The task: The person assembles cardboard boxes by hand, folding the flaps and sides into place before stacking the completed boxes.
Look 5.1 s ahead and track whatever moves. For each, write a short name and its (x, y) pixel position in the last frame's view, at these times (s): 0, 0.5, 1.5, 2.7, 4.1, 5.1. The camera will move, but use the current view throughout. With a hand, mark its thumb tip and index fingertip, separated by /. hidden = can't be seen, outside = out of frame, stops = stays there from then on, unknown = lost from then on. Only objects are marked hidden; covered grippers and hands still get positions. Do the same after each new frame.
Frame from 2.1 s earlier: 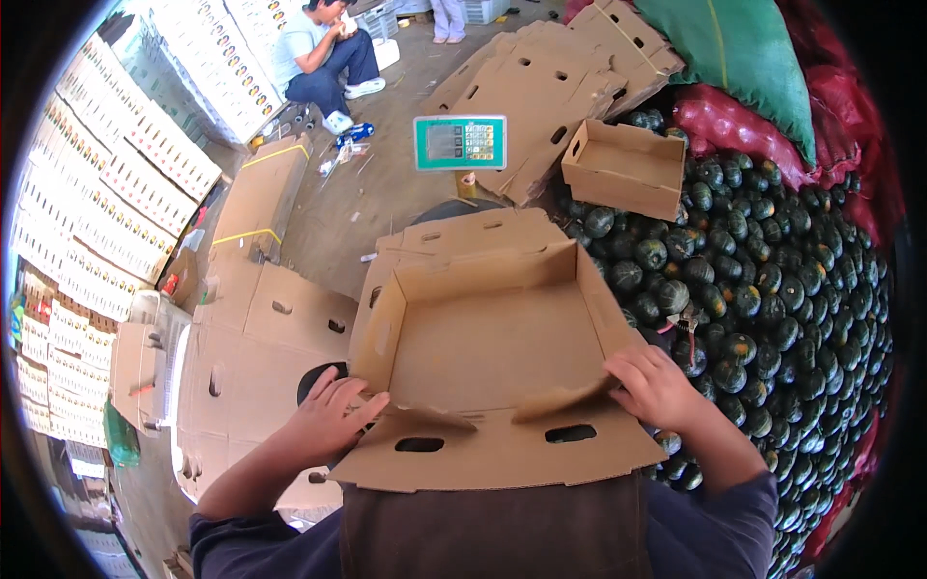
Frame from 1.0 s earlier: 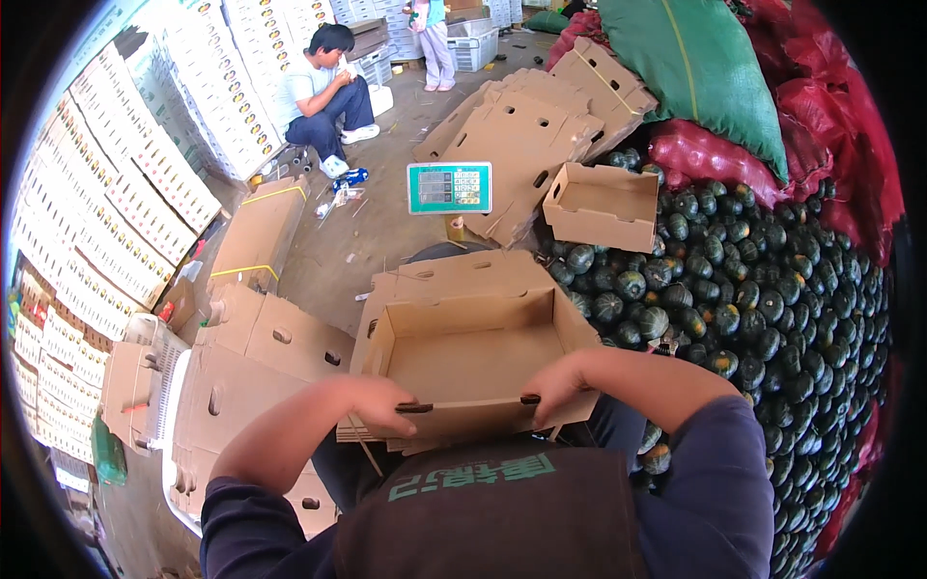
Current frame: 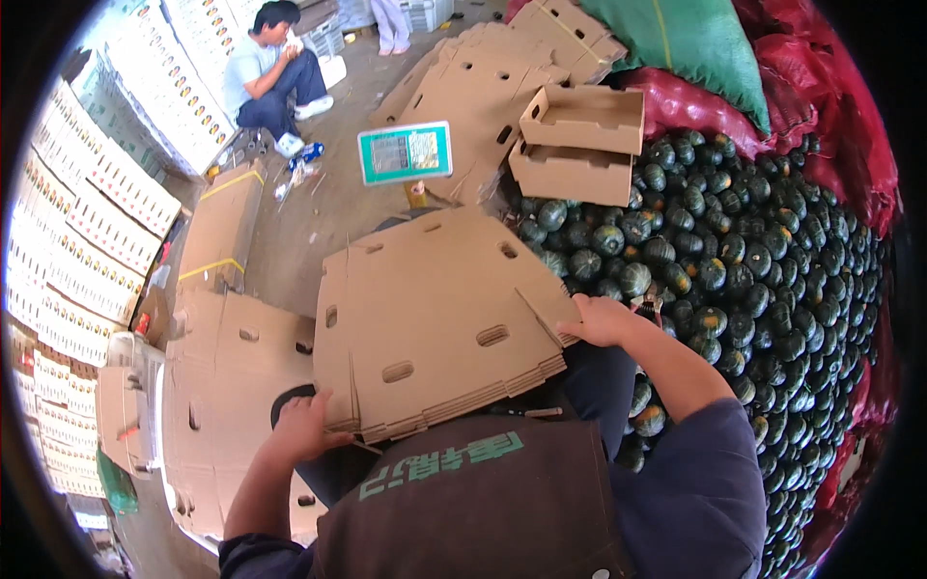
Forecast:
brown cardboard box: (432, 311) (434, 323) (430, 326) (438, 271) (401, 393) (394, 361)
left hand: (347, 441)/(324, 389) (292, 406)/(283, 369) (331, 420)/(336, 391) (385, 414)/(395, 386) (350, 457)/(343, 417) (415, 423)/(411, 412)
right hand: (564, 328)/(582, 306) (598, 309)/(603, 305) (576, 378)/(561, 349) (604, 224)/(583, 220) (613, 372)/(588, 336) (534, 377)/(525, 366)

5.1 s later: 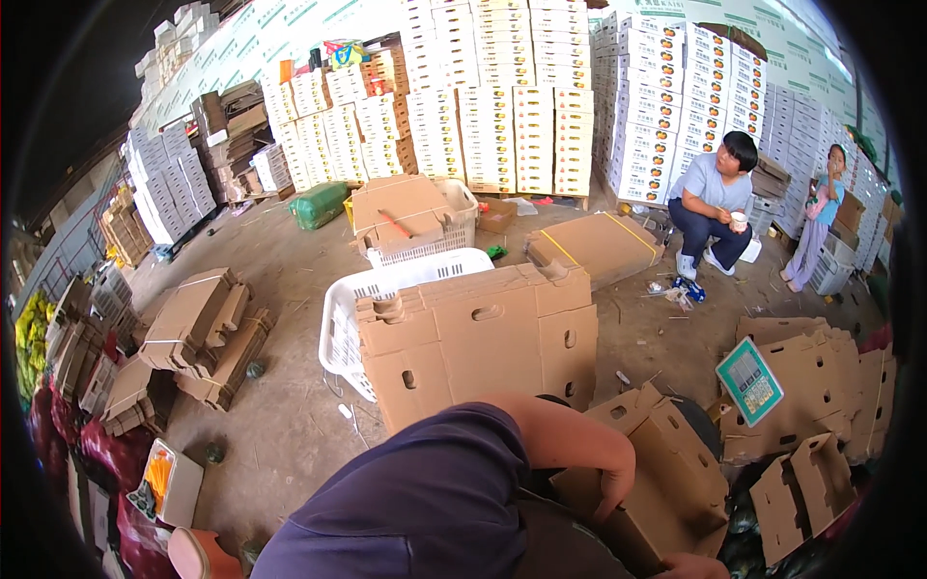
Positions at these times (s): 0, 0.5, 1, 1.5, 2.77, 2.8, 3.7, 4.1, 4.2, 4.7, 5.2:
brown cardboard box: (659, 485) (634, 503) (848, 433) (842, 465) stops
brown cardboard box: (714, 412) (714, 412) (714, 412) (655, 476) (681, 492) (670, 495) (653, 485) (658, 486) (666, 488) (668, 478) (666, 492)
left hand: (590, 518)/(587, 508) (608, 494)/(624, 478) (561, 472)/(580, 446) (563, 472)/(591, 429) (597, 388)/(603, 396) (592, 399)/(595, 405) (602, 464)/(602, 453) (570, 464)/(591, 455) (587, 467)/(599, 457) (598, 489)/(616, 469) (562, 501)/(564, 492)
right hand: outside/(648, 570) outside/(674, 575) unknown

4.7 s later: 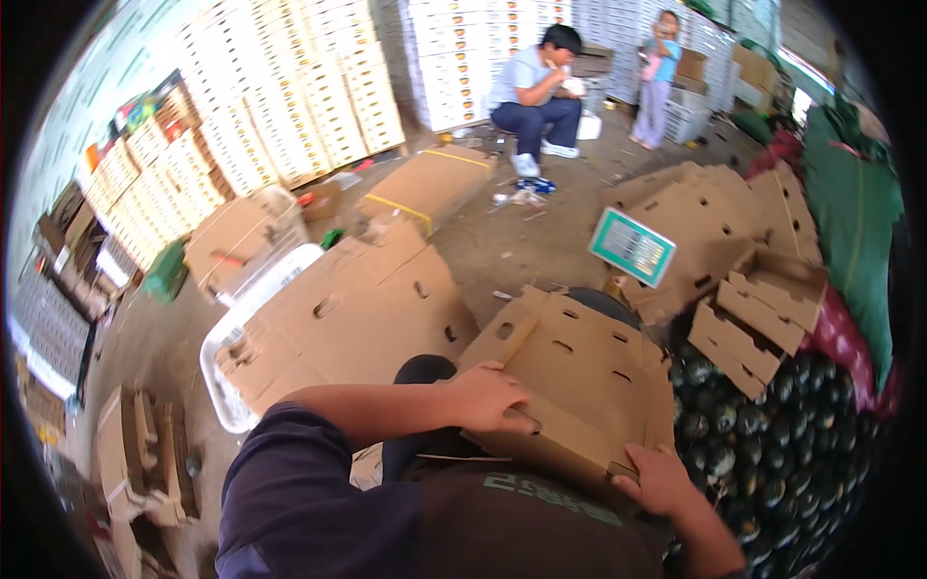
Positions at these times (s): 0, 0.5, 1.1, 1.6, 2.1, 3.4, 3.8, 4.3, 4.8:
brown cardboard box: (572, 391) (580, 397) (612, 263) (675, 277) (594, 437) (576, 419) (727, 314) (795, 258) (795, 258)
brown cardboard box: hidden hidden (601, 337) (601, 337) (601, 337) (601, 337) (601, 337) (586, 395) (586, 391)
left hand: (515, 425)/(524, 396) (489, 450)/(492, 437) (514, 385)/(542, 359) (460, 305)/(477, 298) (478, 375)/(476, 372) (482, 457)/(468, 433) (481, 369)/(496, 332) (461, 421)/(463, 368) (454, 384)/(443, 364)
right hand: (627, 470)/(639, 433) (593, 496)/(590, 492) (698, 371)/(664, 358) (731, 372)/(714, 348) (714, 415)/(708, 427) (596, 500)/(587, 493) (767, 384)/(769, 375) (657, 481)/(671, 459) (675, 472)/(685, 450)

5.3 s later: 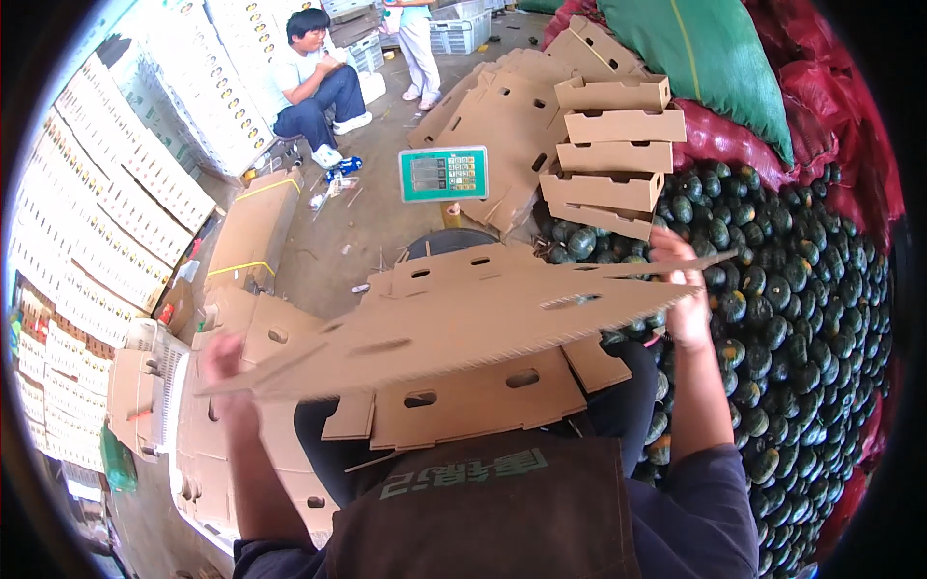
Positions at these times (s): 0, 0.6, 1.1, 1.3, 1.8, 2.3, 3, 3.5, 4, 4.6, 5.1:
brown cardboard box: (471, 321) (467, 361) (463, 342) (458, 342) (459, 353) (400, 226) (488, 420) (461, 375) (472, 378) (531, 336) (754, 194)
left hand: (242, 366)/(240, 342) (374, 405)/(372, 382) (351, 387)/(353, 363) (377, 392)/(376, 374) (421, 453)/(416, 436) (355, 368)/(384, 346) (351, 410)/(337, 390) (359, 437)/(367, 398) (412, 450)/(414, 423) (343, 364)/(345, 328) (369, 439)/(355, 391)
right hand: (661, 270)/(654, 251) (591, 406)/(555, 402) (588, 350)/(593, 317) (553, 383)/(552, 359) (532, 419)/(536, 417) (573, 273)/(532, 275) (628, 304)/(623, 317) (598, 412)/(578, 383) (544, 445)/(543, 422) (570, 385)/(565, 370) (737, 240)/(746, 238)

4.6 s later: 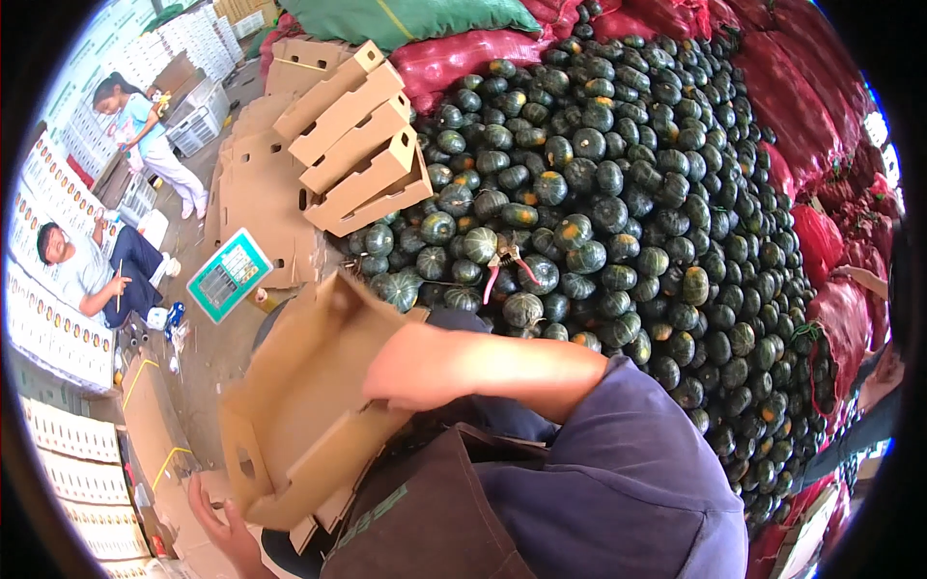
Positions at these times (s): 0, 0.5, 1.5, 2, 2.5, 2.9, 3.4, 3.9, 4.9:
brown cardboard box: (319, 398) (467, 90) (446, 113) stops
brown cardboard box: (246, 396) (246, 396) (299, 420) (302, 445) (283, 455) (289, 450) (301, 446) (211, 411) (229, 227)
left hand: (255, 502)/(234, 475) (337, 535)/(296, 507) (292, 542)/(266, 520) (230, 521)/(215, 509) (316, 544)/(305, 516) (283, 512)/(263, 495) (355, 527)/(344, 512) (299, 542)/(298, 505) (203, 480)/(205, 462)
right hand: (398, 402)/(387, 391) (483, 139)/(495, 128) (416, 343)/(406, 314) (356, 285)/(350, 269) (431, 401)/(396, 402) (390, 404)/(363, 382) (408, 451)/(416, 438) (356, 341)/(350, 357) (362, 234)/(322, 246)

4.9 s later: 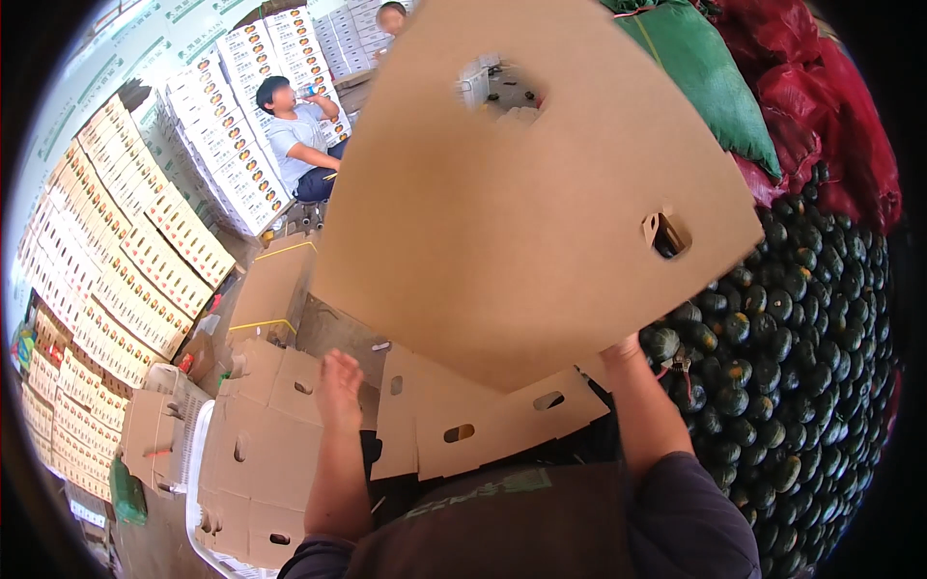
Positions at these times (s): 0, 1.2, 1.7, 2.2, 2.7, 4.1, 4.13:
brown cardboard box: (529, 203) (474, 431) (476, 419) (484, 415) (575, 295) (707, 198) (707, 198)
brown cardboard box: (485, 413) (485, 413) (485, 413) (485, 413) (485, 413) (499, 381) (492, 377)
left hand: (332, 357)/(343, 347) (333, 464)/(315, 434) (354, 445)/(353, 415) (434, 504)/(438, 488) (533, 522)/(559, 508) (309, 413)/(299, 389) (298, 399)/(278, 372)
right hand: (628, 280)/(592, 269) (609, 395)/(625, 363) (586, 398)/(582, 376) (546, 475)/(543, 462) (666, 379)/(675, 369) (647, 332)/(642, 325) (651, 323)/(647, 319)

